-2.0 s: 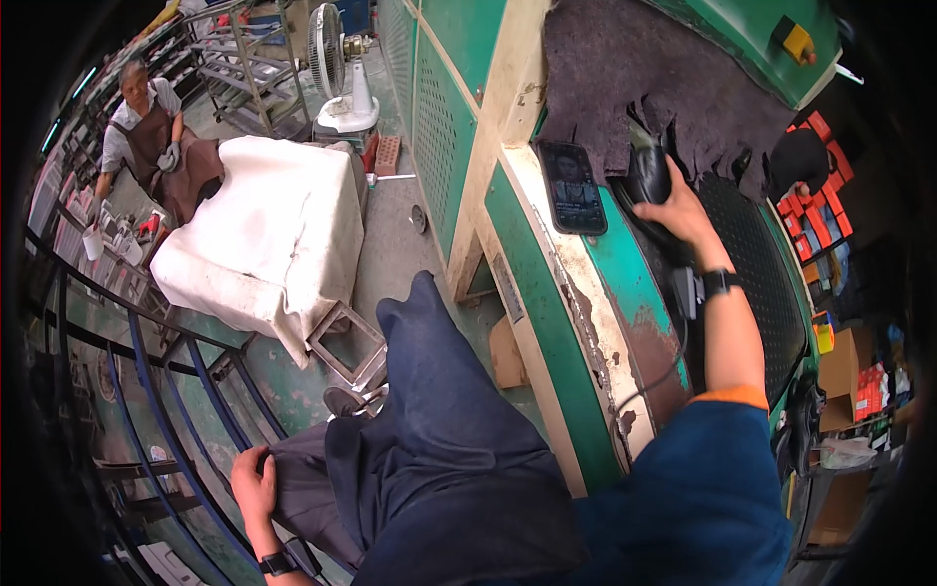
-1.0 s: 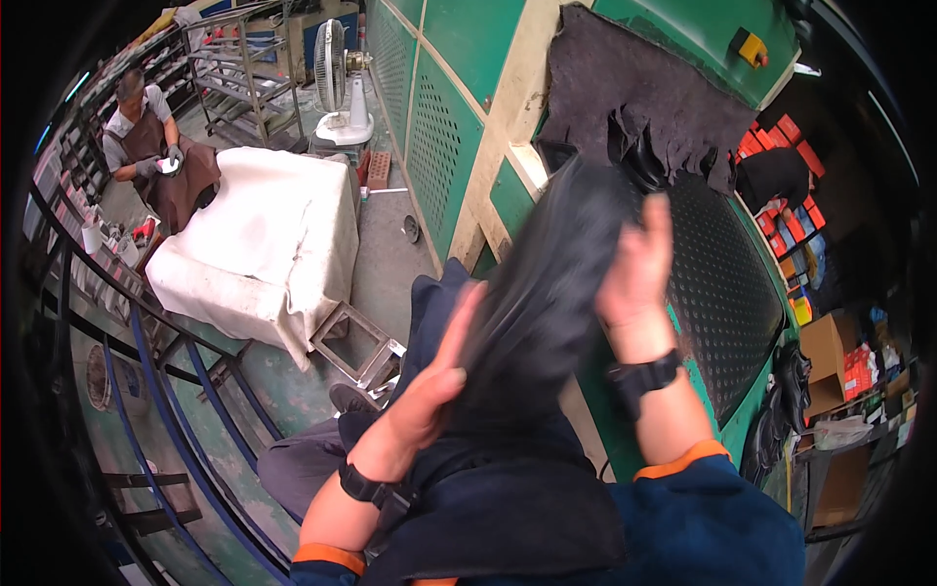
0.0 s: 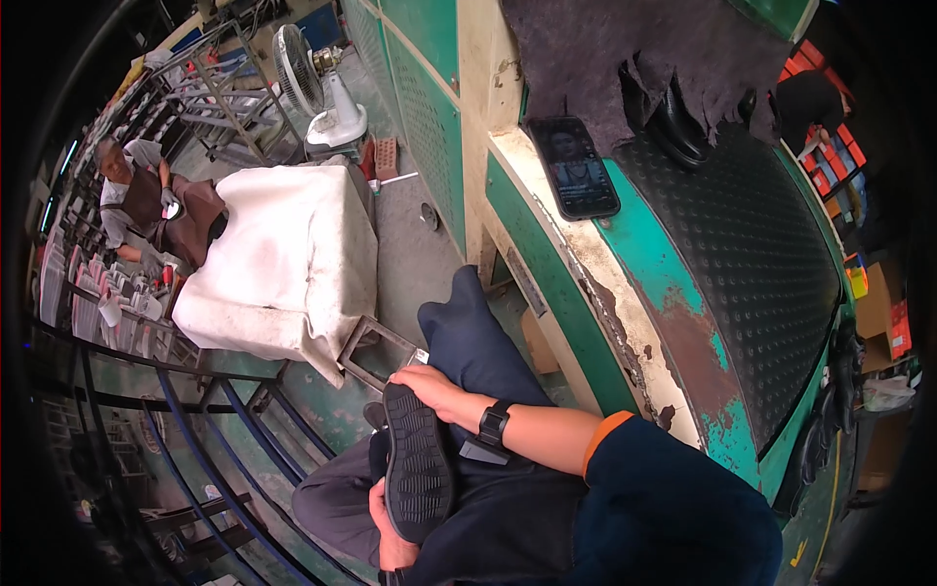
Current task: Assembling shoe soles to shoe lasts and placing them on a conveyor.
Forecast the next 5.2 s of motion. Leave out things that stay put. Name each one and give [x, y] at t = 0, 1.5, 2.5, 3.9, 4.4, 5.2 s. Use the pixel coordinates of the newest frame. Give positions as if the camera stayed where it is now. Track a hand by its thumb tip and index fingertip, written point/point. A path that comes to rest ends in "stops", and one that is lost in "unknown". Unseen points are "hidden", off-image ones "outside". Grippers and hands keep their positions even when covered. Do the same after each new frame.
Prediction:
black leather shoe: [416, 461] [430, 466] [433, 467] [419, 474] [417, 488] [405, 479]
left hand: [385, 480]/[404, 456] [360, 423]/[387, 407] [362, 425]/[376, 401] [348, 428]/[374, 405] [346, 413]/[380, 406] [340, 440]/[366, 422]
right hand: [393, 375]/[389, 386] [390, 381]/[394, 398] [399, 390]/[395, 408] [369, 400]/[369, 409] [362, 433]/[365, 439] [346, 416]/[344, 429]

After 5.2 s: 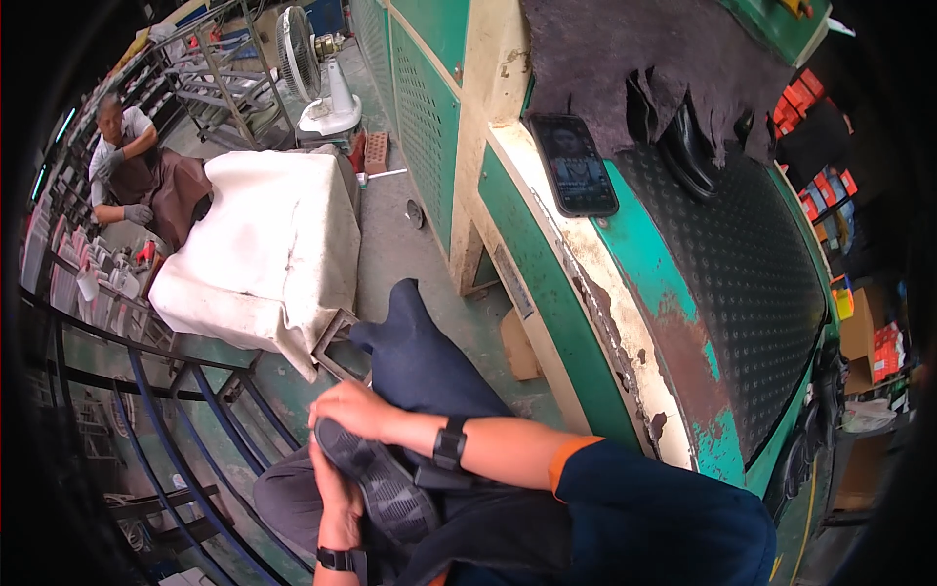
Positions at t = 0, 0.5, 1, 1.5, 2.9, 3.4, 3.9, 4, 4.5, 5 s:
black leather shoe: [376, 481] [351, 482] [357, 501] [246, 556] hidden hidden hidden hidden hidden hidden
green shoe last: hidden hidden hidden [274, 438] [181, 334] hidden hidden hidden hidden hidden
black leather shoe: [690, 151] [690, 151] [690, 151] hidden hidden [690, 161] [695, 178] [698, 193] [636, 327] [383, 450]
green shoe last: hidden hidden hidden hidden hidden [686, 119] [694, 127] [704, 139] hidden hidden
left hand: [309, 435]/[337, 418] [321, 493]/[360, 466] [332, 533]/[355, 503] outside/[250, 524] outside [278, 489]/[260, 457] [290, 471]/[282, 451] [301, 470]/[295, 450] [379, 498]/[427, 374] [348, 459]/[386, 438]
right hand: [318, 409]/[315, 423] [318, 381]/[309, 394] [330, 397]/[334, 411] [320, 421]/[298, 412] [370, 190]/[341, 184] [680, 125]/[698, 113] [684, 139]/[693, 146] [699, 154]/[700, 159] [742, 238]/[642, 197] [357, 360]/[350, 372]

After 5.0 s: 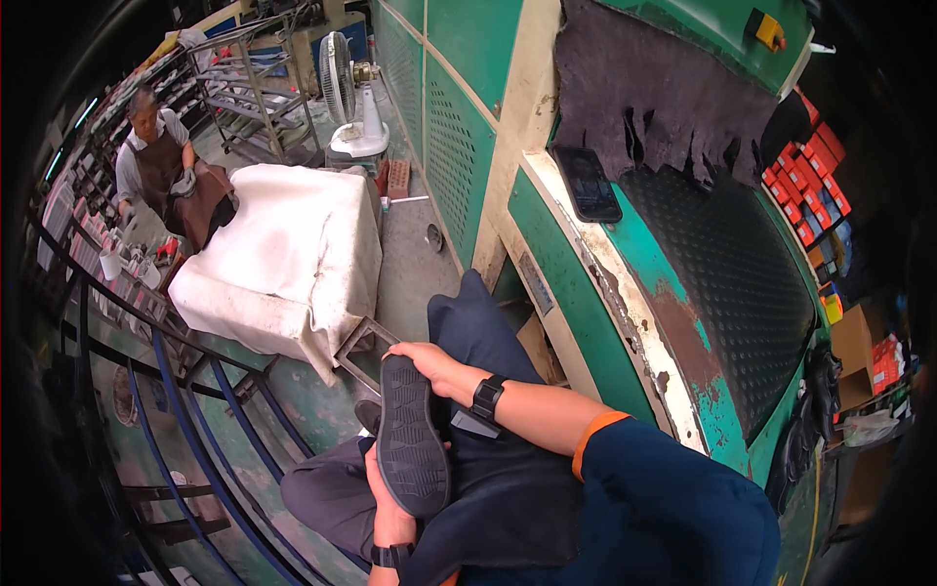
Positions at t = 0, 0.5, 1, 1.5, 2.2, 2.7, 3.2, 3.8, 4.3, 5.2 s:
black leather shoe: [411, 435] [412, 442] [404, 459] [415, 454] [402, 474] [402, 490] [390, 457] [388, 479] [356, 463] [288, 510]
green shoe last: hidden hidden hidden hidden hidden hidden hidden hidden [405, 401] [203, 384]
left hand: [380, 439]/[418, 419] [394, 434]/[425, 422] [358, 399]/[377, 401] [347, 402]/[379, 390] [348, 393]/[378, 387] [353, 418]/[372, 406] [357, 449]/[392, 438] [353, 497]/[391, 470] [328, 503]/[349, 451] [382, 534]/[320, 537]
right hand: [393, 349]/[386, 360] [399, 358]/[391, 369] [379, 376]/[374, 386] [390, 372]/[383, 387] [365, 408]/[363, 415] [366, 425]/[366, 430] [353, 359]/[344, 386] [348, 359]/[338, 394] [387, 356]/[380, 380] [303, 514]/[263, 485]

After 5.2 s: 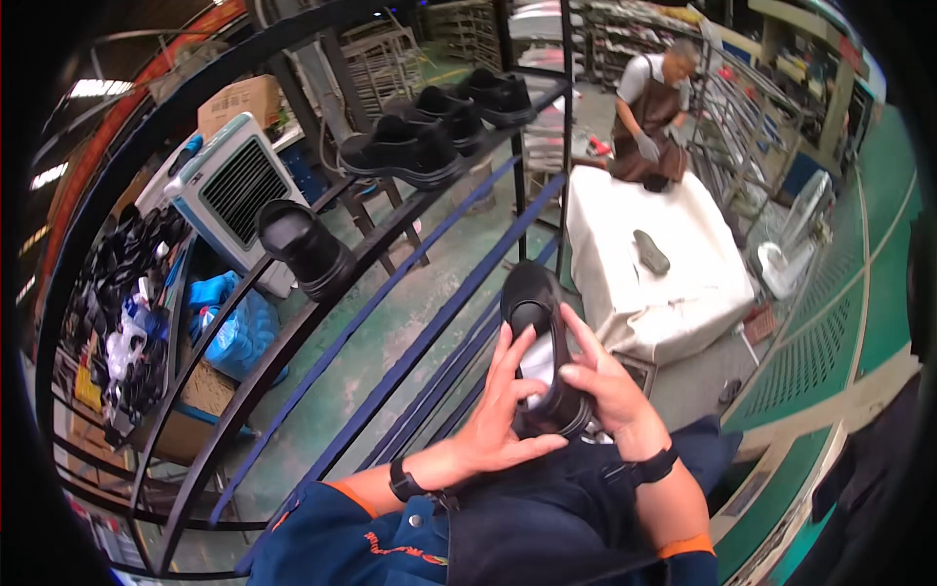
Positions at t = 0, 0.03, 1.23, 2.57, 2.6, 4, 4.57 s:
left hand: [561, 441]/[549, 387] [559, 434]/[543, 391] [561, 351]/[564, 340] unknown

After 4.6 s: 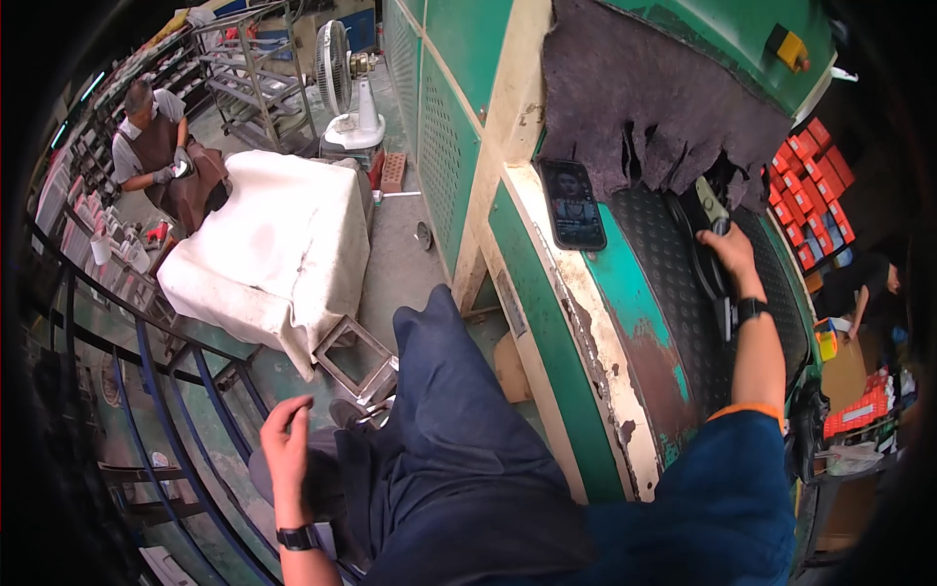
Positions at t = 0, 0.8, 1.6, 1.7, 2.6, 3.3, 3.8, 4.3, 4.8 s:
black leather shoe: [706, 246] [399, 435] [373, 458] [376, 455] [387, 459] [387, 471] [389, 472] [376, 471] [373, 489]
left hand: [301, 414]/[305, 403] [368, 437]/[411, 425] [335, 401]/[354, 403] [331, 401]/[360, 397] [329, 401]/[350, 385] [327, 400]/[344, 380] [334, 402]/[355, 386] [313, 413]/[341, 397] [320, 415]/[342, 410]
right hand: [702, 236]/[716, 229] [397, 340]/[386, 348] [349, 380]/[339, 387] [356, 375]/[344, 383] [373, 374]/[369, 389] [366, 390]/[357, 402] [372, 386]/[364, 399] [343, 393]/[338, 407] [329, 421]/[338, 429]

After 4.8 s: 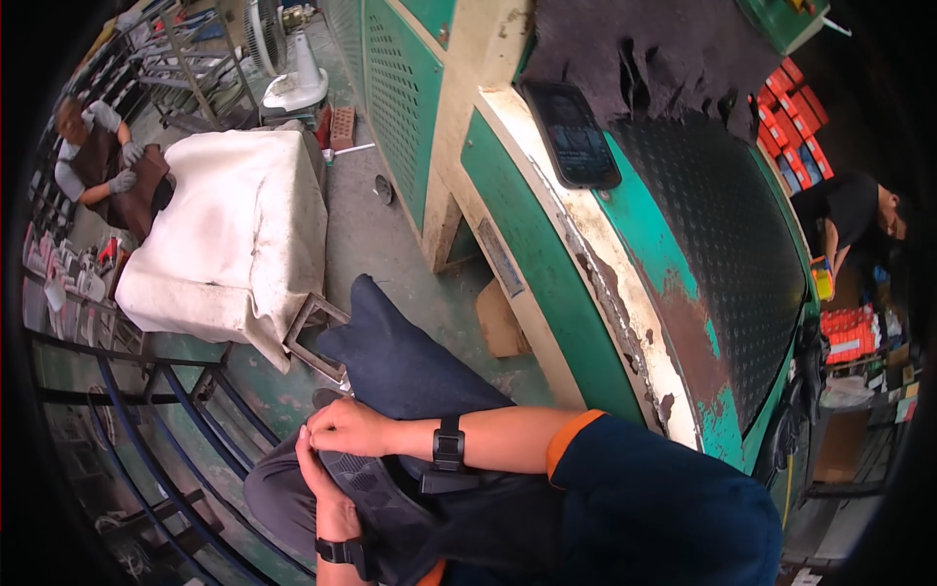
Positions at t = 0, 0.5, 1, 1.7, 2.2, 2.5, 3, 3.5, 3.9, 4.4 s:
black leather shoe: [378, 495] [388, 519] [360, 481] [362, 489] [228, 570] outside hidden hidden hidden hidden
green shoe last: hidden hidden hidden [345, 397] [311, 414] [147, 277] [181, 279] [181, 279] [181, 279] hidden
left hand: [300, 429]/[323, 416] [291, 458]/[316, 428] [320, 496]/[367, 466] [328, 538]/[369, 480] outside/[224, 525] outside/[250, 585] outside unknown
right hand: [311, 438]/[324, 442] [313, 470]/[320, 469] [289, 364]/[284, 404] [314, 386]/[309, 392] [320, 444]/[290, 455] [185, 407]/[189, 424] unknown

